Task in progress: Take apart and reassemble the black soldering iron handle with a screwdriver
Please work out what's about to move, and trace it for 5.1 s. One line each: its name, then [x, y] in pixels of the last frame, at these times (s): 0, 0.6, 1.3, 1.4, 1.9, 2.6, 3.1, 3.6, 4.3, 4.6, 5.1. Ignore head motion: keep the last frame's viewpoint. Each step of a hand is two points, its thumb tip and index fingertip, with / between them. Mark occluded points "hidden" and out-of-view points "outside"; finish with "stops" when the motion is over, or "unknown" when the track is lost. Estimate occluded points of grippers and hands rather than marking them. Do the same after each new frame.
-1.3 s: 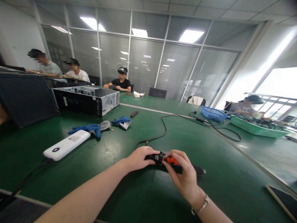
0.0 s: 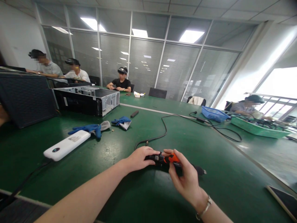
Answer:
orange and black screwdriver: [172, 159] [177, 149] [171, 141] [172, 140] [176, 142] [173, 145] [176, 146] [157, 156] [151, 155] [150, 156] [153, 157]
left hand: [156, 165]/[162, 154] [158, 168]/[163, 156] [159, 169]/[164, 157] [159, 169]/[164, 157] [158, 170]/[164, 158] [156, 167]/[159, 156] [155, 168]/[159, 156] [156, 169]/[158, 158] stops
right hand: [171, 165]/[173, 151] [176, 154]/[186, 138] [171, 144]/[174, 130] [173, 143]/[176, 127] [171, 146]/[181, 131] [171, 149]/[177, 134] [172, 149]/[181, 136] [157, 160]/[155, 153] [154, 159]/[147, 147] [153, 160]/[147, 150] [156, 159]/[151, 149]

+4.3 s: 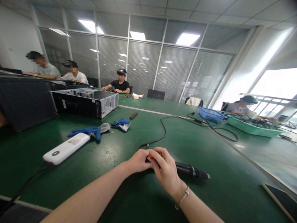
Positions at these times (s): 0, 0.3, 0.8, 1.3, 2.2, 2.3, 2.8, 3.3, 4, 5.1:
orange and black screwdriver: [151, 156] [151, 157] [153, 158] [152, 156] [154, 155] [154, 155] [160, 154] [166, 192] [168, 195] [168, 195]
right hand: [154, 159]/[148, 149] [153, 161]/[147, 151] [156, 160]/[151, 150] [156, 161]/[151, 150] [154, 159]/[153, 149] [156, 159]/[152, 150] [160, 161]/[164, 153] [168, 196]/[155, 181] [186, 174]/[181, 163] unknown

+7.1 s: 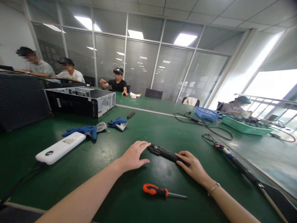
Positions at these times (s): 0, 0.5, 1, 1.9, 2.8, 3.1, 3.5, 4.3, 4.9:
black corded soldering iron body: [238, 164] [238, 164] [229, 158] [168, 155] [164, 153] [165, 154] [164, 153] [165, 155] [165, 157]
black handle casing half: [167, 155] [163, 166] [164, 168] [164, 168] [160, 151] [161, 151] [160, 150] [160, 152] [161, 155]
left hand: [149, 163]/[152, 144] [149, 173]/[152, 160] [150, 173]/[152, 161] [150, 175]/[152, 162] [147, 153]/[152, 144] [145, 150]/[151, 144] [144, 151]/[149, 144] [147, 155]/[151, 146] [147, 159]/[151, 149]
right hand: [179, 162]/[175, 155] [204, 152]/[206, 145] [228, 161]/[231, 161] [174, 160]/[170, 152] [172, 158]/[168, 150] [172, 158]/[168, 149] [171, 158]/[166, 149] [172, 159]/[167, 151] [162, 184]/[158, 167]

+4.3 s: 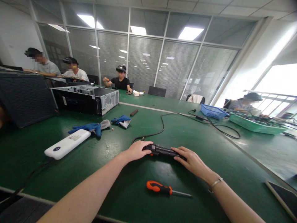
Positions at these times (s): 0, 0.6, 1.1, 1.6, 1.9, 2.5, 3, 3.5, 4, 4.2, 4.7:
orange and black screwdriver: [168, 190] [168, 190] [176, 147] [170, 154] [164, 159] [167, 153] [166, 155] [167, 155] stops
black corded soldering iron body: [168, 153] [169, 155] [168, 155] [170, 158] stops
black handle casing half: [164, 150] [165, 153] [162, 152] [161, 155] stops
left hand: [151, 153]/[154, 144] [150, 157]/[154, 146] [153, 157]/[158, 148] [156, 160]/[160, 151] stops
right hand: [176, 157]/[170, 148] [165, 181]/[162, 165] [174, 151]/[187, 135] [167, 159]/[172, 147] [165, 161]/[162, 154] [168, 158]/[168, 148] [165, 159]/[167, 148] [166, 158]/[166, 149] [169, 158]/[169, 146] [166, 158]/[168, 149] [169, 158]/[168, 149]

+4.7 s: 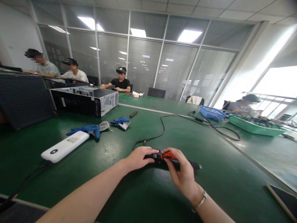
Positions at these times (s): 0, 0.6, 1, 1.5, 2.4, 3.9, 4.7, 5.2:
orange and black screwdriver: [167, 155] [166, 156] [168, 155] [169, 155] [168, 160] [171, 142] [172, 139] [172, 138]
black handle casing half: [159, 157] [159, 157] [159, 157] [160, 157] [158, 158] [165, 160] stops
left hand: [155, 162]/[161, 153] [156, 162]/[161, 152] [155, 162]/[161, 152] [155, 162]/[160, 152] [155, 162]/[160, 153] [157, 168]/[159, 153] stops
right hand: [169, 160]/[167, 151] [167, 161]/[169, 152] [166, 161]/[169, 149] [168, 160]/[170, 148] [165, 162]/[167, 151] [167, 144]/[170, 130] [170, 141]/[177, 127] [170, 142]/[177, 127]

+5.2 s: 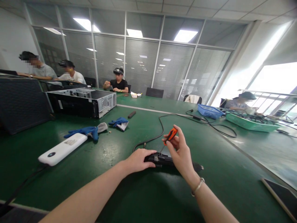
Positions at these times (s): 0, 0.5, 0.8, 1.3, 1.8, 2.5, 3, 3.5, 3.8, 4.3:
orange and black screwdriver: [169, 138] [170, 139] [168, 140] [165, 141] [166, 143] [148, 153] [150, 156] [146, 157] [146, 156] [148, 153]
left hand: [156, 168]/[158, 152] [155, 169]/[158, 152] [153, 170]/[157, 153] [152, 169]/[158, 153] [152, 170]/[158, 153] [151, 165]/[152, 163] [151, 166]/[153, 163] [151, 165]/[153, 162] [151, 165]/[155, 161] [151, 166]/[153, 163]
right hand: [167, 141]/[174, 126] [166, 142]/[174, 129] [166, 144]/[172, 130] [163, 145]/[167, 131] [165, 147]/[169, 135] [149, 158]/[147, 147] [150, 159]/[147, 150] [151, 161]/[142, 153] [150, 159]/[143, 151] [150, 159]/[145, 148]

